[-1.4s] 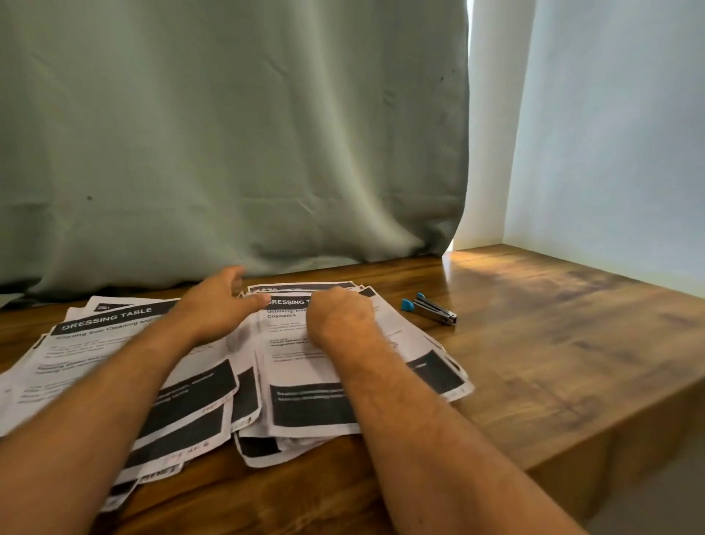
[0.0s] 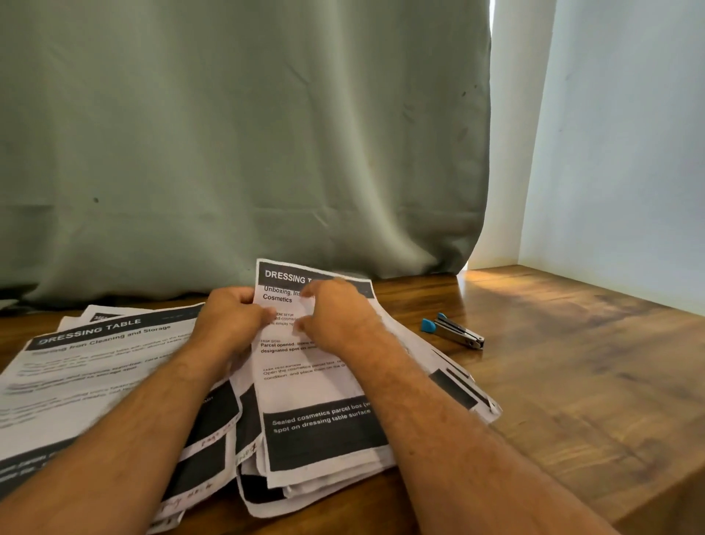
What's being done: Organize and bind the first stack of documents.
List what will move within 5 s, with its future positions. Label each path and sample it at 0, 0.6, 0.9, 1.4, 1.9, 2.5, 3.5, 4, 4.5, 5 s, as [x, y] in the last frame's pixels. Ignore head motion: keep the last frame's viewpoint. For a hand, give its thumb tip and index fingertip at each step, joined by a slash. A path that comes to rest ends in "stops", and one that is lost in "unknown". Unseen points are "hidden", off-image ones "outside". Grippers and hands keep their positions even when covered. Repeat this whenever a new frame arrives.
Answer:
Dressing Table cosmetics sheet: [347, 364] [357, 357] [362, 395] [355, 393] [351, 387] [351, 350] [354, 360] [363, 369] stops
3800 baby bottle sheet: hidden hidden hidden hidden hidden hidden [328, 341] [303, 313] [311, 326] [287, 251]
white sheet with thin gray header: hidden hidden [300, 332] [295, 320] [290, 309] [318, 296] hidden hidden hidden hidden
left hand: [273, 314]/[277, 296] [260, 310]/[282, 303] [277, 324]/[263, 310] [276, 331]/[271, 302] [280, 314]/[277, 295] [254, 279]/[264, 274] [269, 276]/[280, 281] [224, 263]/[244, 271] [268, 286]/[274, 279] [228, 210]/[242, 211]
right hand: [295, 320]/[302, 288] [317, 282]/[304, 276] [324, 337]/[320, 333] [311, 318]/[297, 316] [302, 312]/[293, 310] [289, 285]/[282, 282] [301, 269]/[298, 261] [315, 295]/[302, 295] [310, 298]/[295, 289] [305, 293]/[313, 245]

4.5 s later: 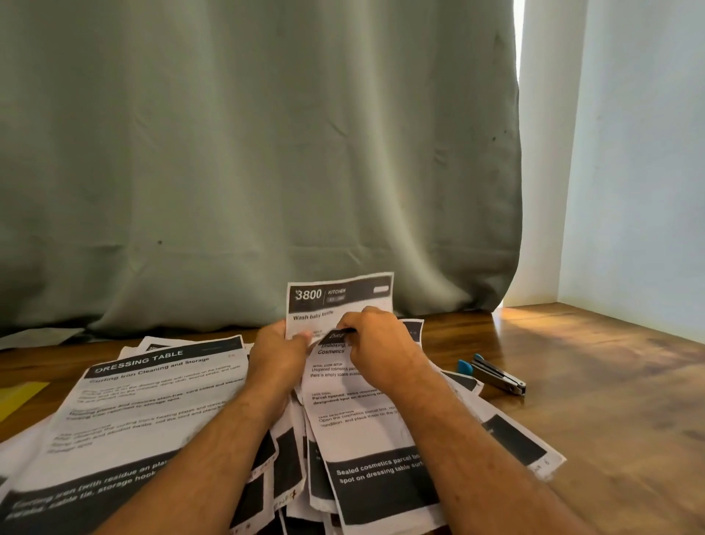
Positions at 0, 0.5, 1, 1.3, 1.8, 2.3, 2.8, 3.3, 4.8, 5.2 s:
3800 baby bottle sheet: [347, 364] [329, 293] [344, 298] [333, 270] [299, 284] [254, 414] [247, 436] [226, 430] [222, 447] [170, 380]
Dressing Table curling iron sheet: [149, 419] [149, 419] [149, 419] [149, 419] [149, 419] [149, 419] [144, 425] [161, 427] [172, 403] [156, 406]
left hand: [307, 323]/[313, 316] [277, 255]/[290, 256] [305, 314]/[310, 297] [267, 279]/[288, 275] [244, 281]/[253, 269] [146, 373]/[138, 372] [176, 397]/[140, 372] [138, 376]/[119, 351] [106, 354]/[112, 354] [107, 349]/[106, 344]
right hand: [347, 337]/[333, 327] [342, 331]/[351, 285] [361, 277]/[359, 265] [339, 272]/[340, 253] [334, 210]/[318, 199] [232, 333]/[218, 335] [221, 343]/[210, 348] [184, 363]/[177, 360] [167, 433]/[150, 435] [213, 307]/[204, 292]

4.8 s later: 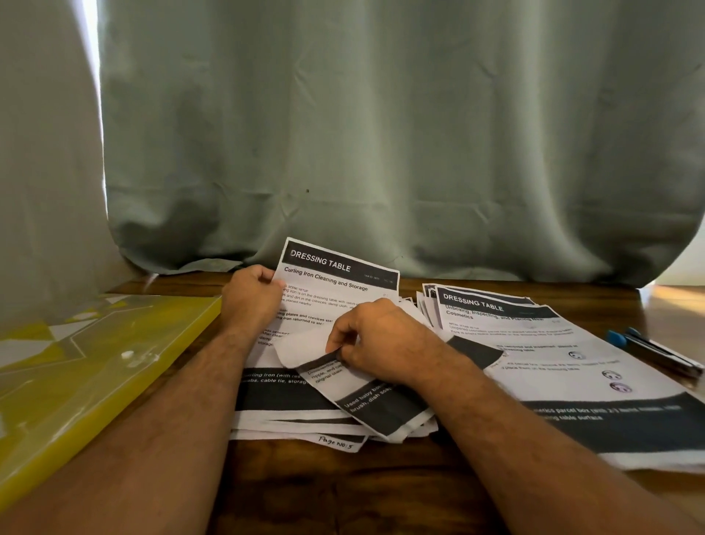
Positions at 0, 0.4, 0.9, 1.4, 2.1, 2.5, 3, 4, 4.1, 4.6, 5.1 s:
3800 baby bottle sheet: [380, 364] [347, 302] [341, 296] [354, 335] [350, 376] [351, 379] [344, 376] [346, 364] [346, 367] [350, 371] [349, 373]
Dressing Table curling iron sheet: [325, 325] [319, 324] [301, 310] [284, 297] [328, 364] [329, 367] [328, 363] hidden hidden hidden hidden
Living Room sheet: hidden hidden hidden hidden [333, 328] [333, 328] [332, 310] [317, 313] [317, 320] [319, 333] [317, 325]
left hand: [279, 279]/[283, 280] [283, 274]/[285, 270] [286, 281]/[283, 286] [284, 290]/[291, 285] [301, 306]/[291, 296] [312, 314]/[287, 285] [283, 282]/[283, 281] [286, 278]/[308, 287] [285, 289]/[295, 289] [302, 312]/[281, 289] [290, 282]/[284, 285]
right hand: [338, 344]/[326, 343] [383, 244]/[374, 230] [370, 194]/[364, 179] [360, 253]/[355, 254] [350, 338]/[347, 332] [347, 337]/[340, 342] [343, 328]/[340, 335] [343, 313]/[338, 319] [342, 324]/[338, 330] [346, 337]/[339, 343] [338, 321]/[331, 325]

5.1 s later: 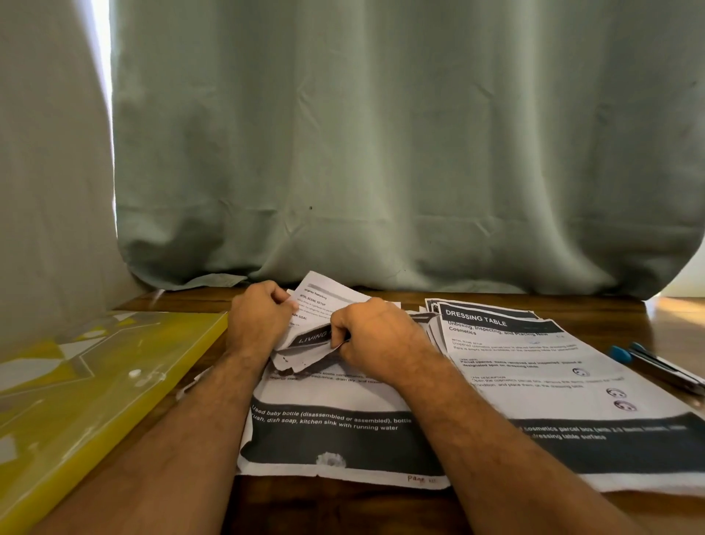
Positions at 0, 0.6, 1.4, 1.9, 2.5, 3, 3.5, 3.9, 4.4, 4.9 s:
3800 baby bottle sheet: [352, 392] [361, 369] [364, 290] [405, 108] [470, 347] [473, 391] [471, 390] [468, 388] [467, 389] [591, 377]
Living Room sheet: [319, 347] [335, 309] [330, 305] stops
white sheet with thin gray header: [325, 314] [334, 285] [318, 245] [363, 33] [467, 339] [471, 389] [467, 401] [466, 402] [469, 404] [584, 385]
left hand: [294, 299]/[288, 303] [295, 247]/[291, 259] [295, 175]/[298, 164] outside [409, 268]/[423, 269] [409, 315]/[419, 318] [404, 306]/[414, 313] [402, 312]/[411, 302] [404, 312]/[414, 299] [448, 319]/[454, 339]
right hand: [341, 339]/[334, 344] [357, 307]/[348, 308] [362, 208]/[356, 199] outside [430, 233]/[424, 237] [434, 290]/[419, 291] [428, 294]/[417, 288] [429, 283]/[422, 279] [427, 276]/[421, 267] [496, 264]/[485, 271]

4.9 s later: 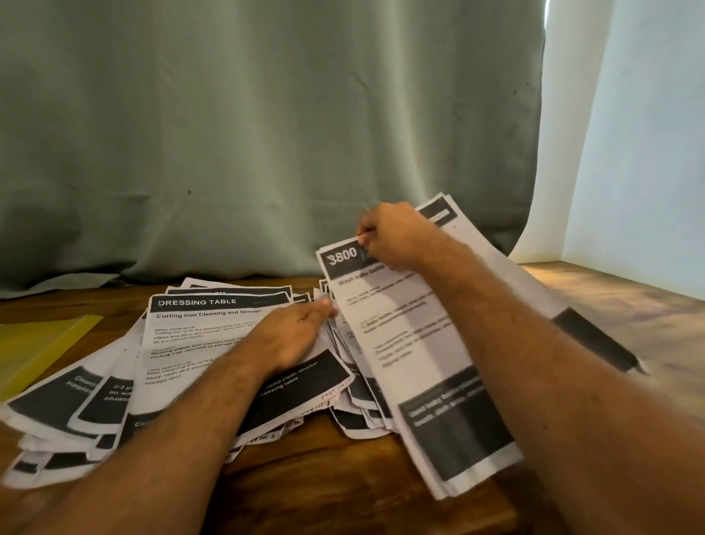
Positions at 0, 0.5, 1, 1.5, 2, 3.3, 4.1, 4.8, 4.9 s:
Dressing Table cosmetics sheet: [448, 337] [448, 337] [439, 348] [429, 332] [423, 350] [422, 345] [419, 335] stops
3800 baby bottle sheet: [446, 331] [448, 368] [452, 365] [452, 361] [449, 363] [441, 360] [446, 338] [399, 154] [387, 156]
white sheet with thin gray header: [435, 336] [437, 373] [442, 371] [441, 366] [438, 368] [430, 370] [435, 342] hidden hidden
white sheet with thin gray header: hidden hidden hidden hidden hidden [375, 311] [382, 251] [364, 94] [331, 140]
left hand: [330, 295]/[341, 314] [337, 323]/[334, 303] [350, 302]/[340, 278] [364, 292]/[369, 289] [330, 300]/[332, 290] [322, 264]/[327, 261] [334, 200]/[338, 193] outside outside
right hand: [371, 241]/[363, 249] [392, 313]/[387, 308] [396, 310]/[391, 308] [394, 305]/[385, 262] [403, 318]/[396, 312] [382, 286]/[377, 281] [401, 247]/[399, 239] [395, 34]/[389, 17] [381, 22]/[375, 9]

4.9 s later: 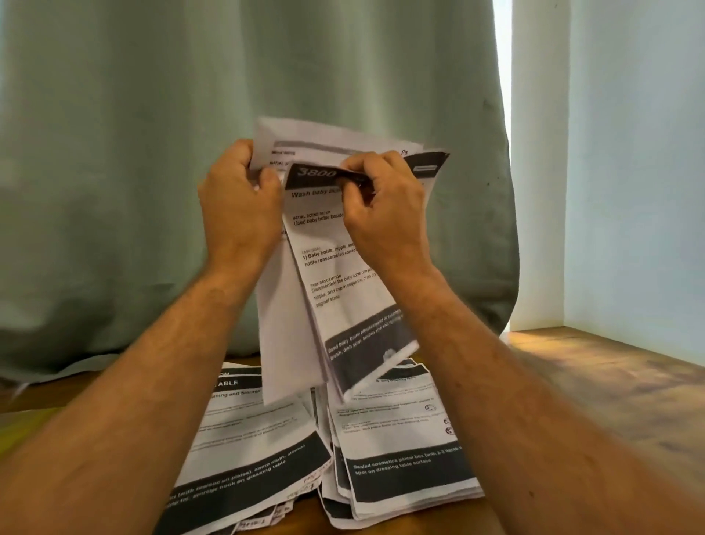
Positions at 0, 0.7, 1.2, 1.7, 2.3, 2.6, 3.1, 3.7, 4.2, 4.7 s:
3800 baby bottle sheet: [363, 265] [330, 417] [312, 413] [333, 406] [343, 414] [344, 416] [335, 420] [345, 421] [356, 445] [356, 447]
Dressing Table curling iron sheet: [242, 439] [242, 439] [242, 439] [242, 439] [242, 439] [242, 439] [242, 439] [242, 439] [242, 439] [219, 446]
white sheet with thin gray header: hidden hidden hidden [314, 424] [311, 421] [311, 421] [312, 440] [326, 441] [337, 470] [339, 473]
white sheet with thin gray header: [319, 254] [315, 429] [302, 425] [294, 434] [288, 431] [287, 425] [286, 427] [306, 450] [318, 485] [320, 488]
left hand: [266, 168]/[279, 154] [260, 366]/[268, 359] [248, 348]/[264, 352] [250, 355]/[259, 348] [256, 355]/[263, 345] [264, 355]/[271, 344] [233, 339]/[256, 345] [288, 360]/[291, 348] [243, 353]/[236, 352] [244, 407]/[203, 381]
right hand: [351, 176]/[347, 166] [307, 346]/[298, 345] [296, 341]/[296, 334] [291, 349]/[295, 349] [301, 345]/[303, 339] [299, 341]/[301, 313] [295, 339]/[296, 336] [299, 347]/[302, 324] [297, 408]/[288, 406] [301, 422]/[285, 412]

